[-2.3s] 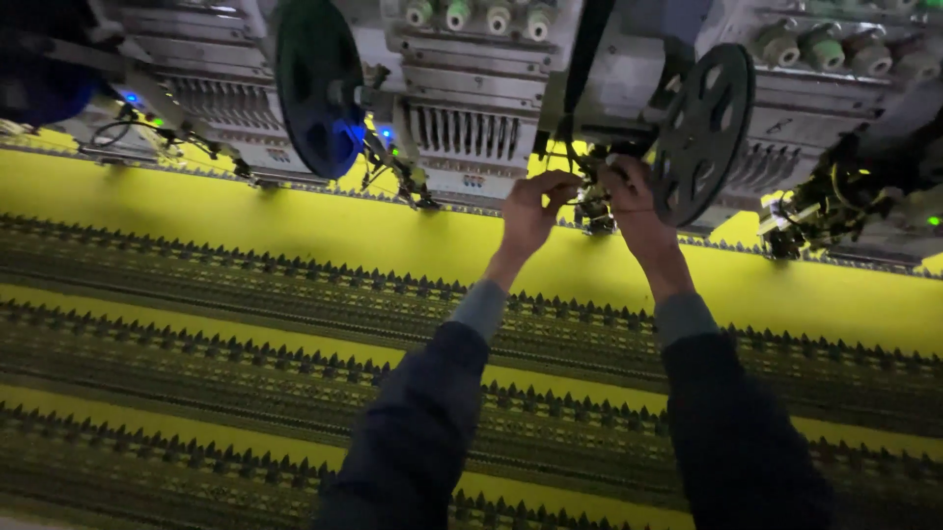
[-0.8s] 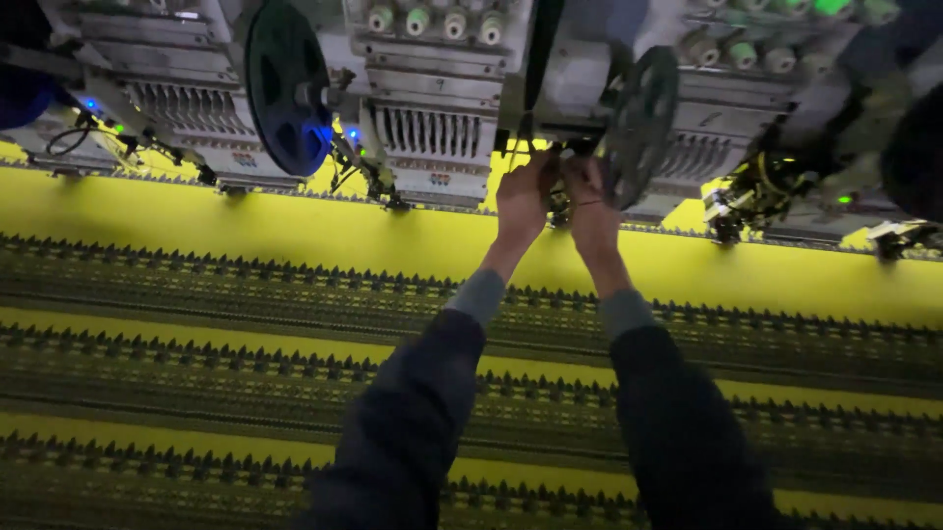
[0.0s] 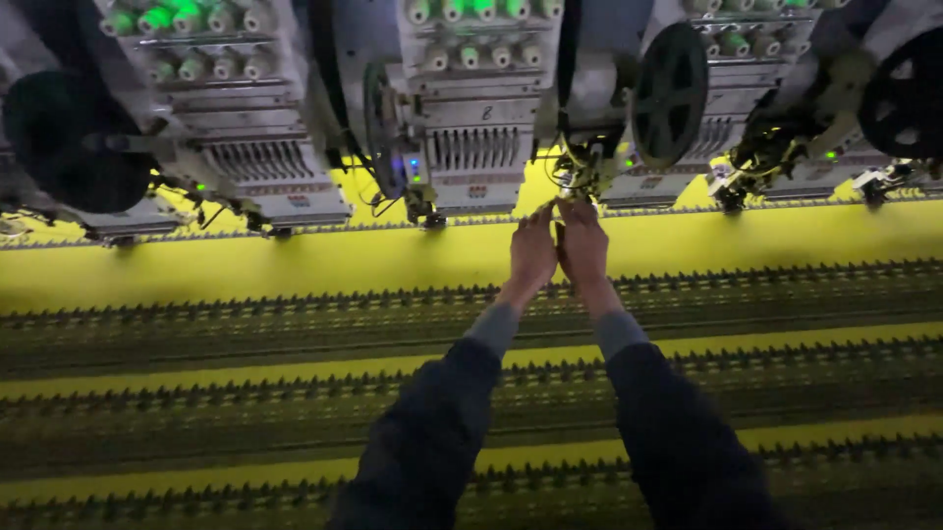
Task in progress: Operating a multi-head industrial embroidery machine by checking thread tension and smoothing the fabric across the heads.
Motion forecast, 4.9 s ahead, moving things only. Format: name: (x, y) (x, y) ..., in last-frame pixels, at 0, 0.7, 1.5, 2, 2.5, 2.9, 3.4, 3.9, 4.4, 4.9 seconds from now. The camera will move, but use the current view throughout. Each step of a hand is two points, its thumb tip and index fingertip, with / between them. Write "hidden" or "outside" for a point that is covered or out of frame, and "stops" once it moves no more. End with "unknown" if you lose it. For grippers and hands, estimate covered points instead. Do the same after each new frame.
thin shiny sequin strip: (566, 191) (584, 200) (578, 191) (578, 186) (576, 186) (576, 179) (572, 179) (569, 178) (571, 173) (577, 177)
left hand: (549, 238)/(550, 201) (575, 205)/(573, 177) (568, 191)/(563, 176) (574, 189)/(571, 176) (577, 189)/(577, 178) (573, 191)/(573, 179) (574, 184)/(572, 179) (563, 190)/(562, 184) (568, 185)/(568, 177) (573, 184)/(574, 174)
right hand: (560, 221)/(558, 199) (586, 205)/(586, 198) (577, 190)/(580, 181) (580, 192)/(577, 187) (583, 193)/(578, 191) (593, 192)/(584, 193) (582, 194)/(577, 190) stops

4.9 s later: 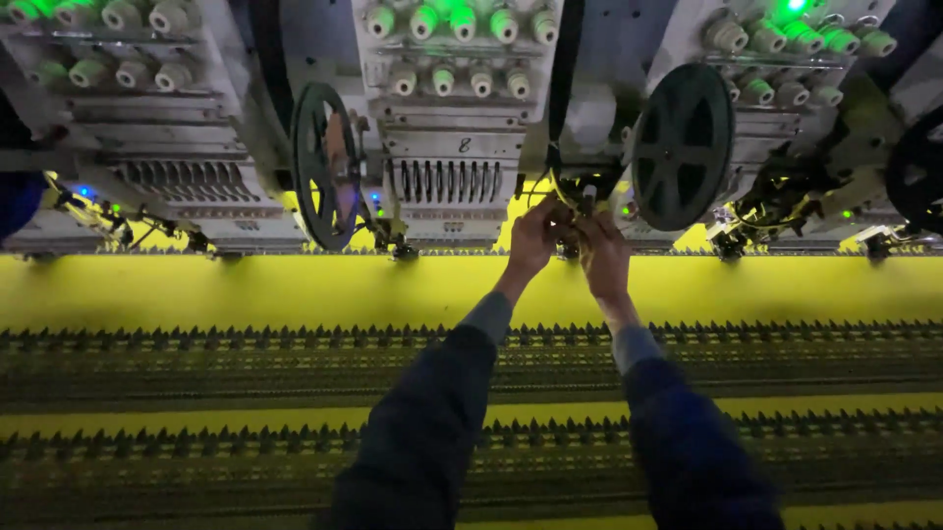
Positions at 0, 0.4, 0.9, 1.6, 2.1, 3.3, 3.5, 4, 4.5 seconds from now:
thin shiny sequin strip: (573, 213) (584, 244) (574, 211) (562, 197) (562, 199) (562, 202) (562, 202) stops
left hand: (568, 221)/(570, 210) (559, 216)/(561, 198) (559, 201)/(563, 195) (555, 197)/(563, 186) (541, 203)/(566, 195) (555, 199)/(565, 200) (553, 197)/(569, 195) (561, 187)/(571, 183) (549, 192)/(551, 177)
right hand: (573, 228)/(576, 224) (588, 256)/(590, 252) (593, 214)/(596, 197) (572, 209)/(566, 201) (574, 213)/(571, 201) (575, 201)/(571, 200) (565, 208)/(569, 201) (568, 207)/(572, 211) (561, 206)/(568, 206)

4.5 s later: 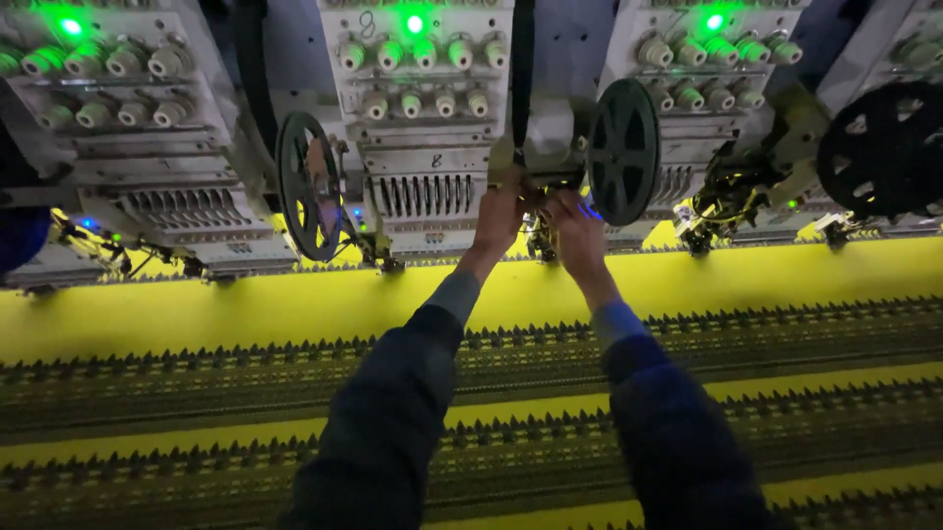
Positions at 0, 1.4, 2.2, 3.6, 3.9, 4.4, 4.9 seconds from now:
left hand: (528, 198)/(528, 183) (533, 202)/(536, 197) (530, 208)/(541, 207) (555, 453)/(560, 408) (554, 464)/(554, 412) (461, 366)/(461, 326) (387, 236)/(393, 219)
right hand: (540, 209)/(546, 209) (551, 212)/(542, 199) (558, 222)/(548, 208) (553, 474)/(562, 427) (564, 459)/(564, 418) (471, 373)/(464, 328) (387, 231)/(396, 230)

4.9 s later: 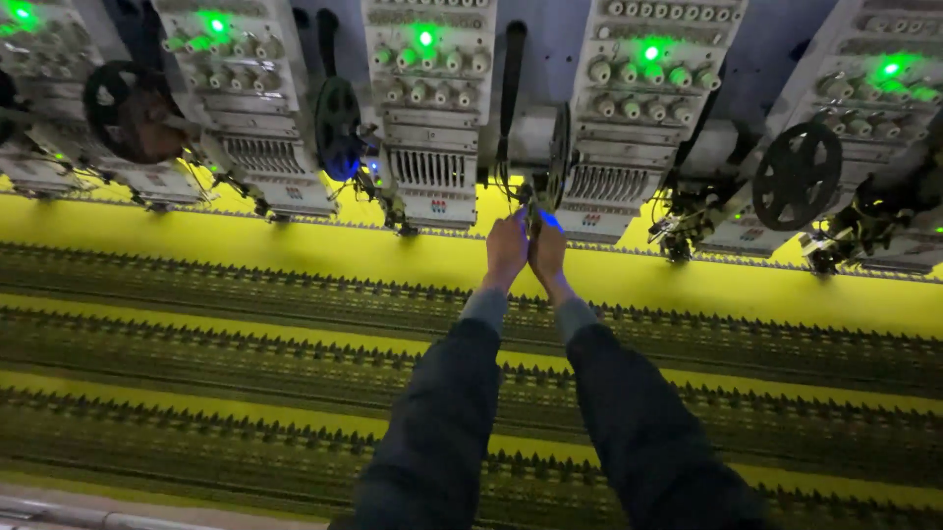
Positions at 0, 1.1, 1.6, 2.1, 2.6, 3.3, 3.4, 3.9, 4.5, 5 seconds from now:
thin shiny sequin strip: (529, 211) (525, 207) (527, 211) (530, 206) (530, 212) (534, 210) (534, 213) (532, 211) (534, 209) (526, 238)
left hand: (521, 226)/(527, 212) (530, 209)/(520, 200) (529, 199)/(531, 191) (530, 196)/(532, 193) (537, 202)/(534, 193) (531, 202)/(531, 196) (533, 201)/(536, 191) (531, 202)/(532, 197) (538, 201)/(532, 196) (513, 239)/(508, 219)
right hand: (524, 221)/(530, 221) (524, 199)/(524, 205) (530, 203)/(530, 210) (530, 200)/(532, 221) (529, 199)/(527, 213) (530, 211)/(535, 219) (536, 209)/(540, 218) (549, 201)/(550, 216) (540, 203)/(548, 209) (537, 245)/(541, 248)

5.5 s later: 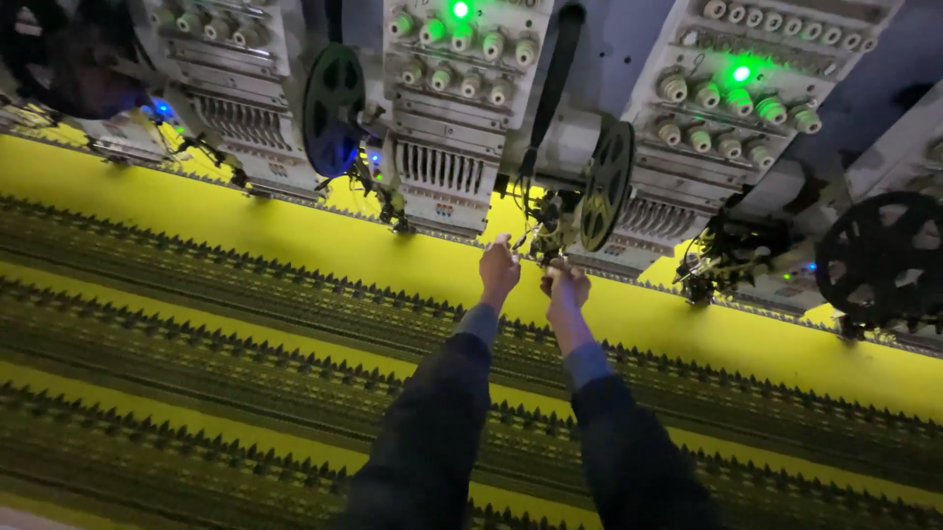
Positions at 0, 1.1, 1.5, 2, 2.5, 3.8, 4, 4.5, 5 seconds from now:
thin shiny sequin strip: (526, 247) (534, 232) (528, 228) (524, 229) (526, 227) (524, 227) (527, 227) (528, 231) (530, 234)
left hand: (515, 257)/(510, 237) (530, 221)/(530, 226) (529, 213)/(523, 215) (516, 212)/(513, 210) (531, 212)/(522, 209) (528, 216)/(521, 212) (531, 216)/(525, 210) (527, 222)/(518, 221) (529, 219)/(519, 222)
right hand: (550, 269)/(551, 263) (552, 238)/(545, 242) (541, 234)/(542, 239) (530, 228)/(530, 233) (538, 232)/(542, 234) (539, 235)/(536, 240) (542, 233)/(541, 238) (541, 233)/(546, 240) (537, 240)/(542, 244)

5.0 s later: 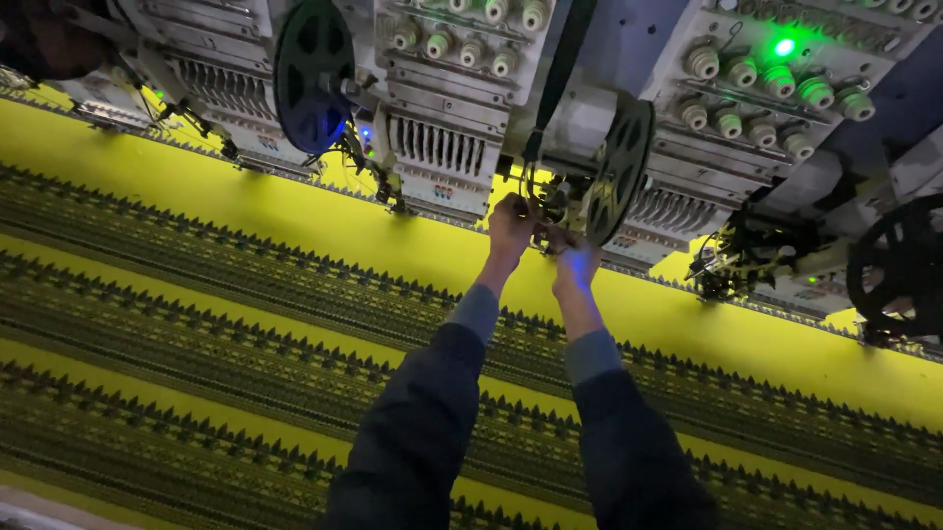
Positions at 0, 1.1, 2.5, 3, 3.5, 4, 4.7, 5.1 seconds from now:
left hand: (539, 208)/(528, 211) (544, 200)/(537, 204) (568, 323)/(574, 327) (632, 246)/(630, 241) (631, 234)/(626, 240) (633, 241)/(612, 242) (642, 241)/(634, 251) (614, 244)/(618, 238)
right hand: (547, 229)/(551, 234) (556, 233)/(559, 234) (701, 280)/(698, 280) (646, 242)/(654, 247) (616, 262)/(620, 265) (616, 258)/(618, 273) (621, 265)/(619, 281) (614, 284)/(620, 275)

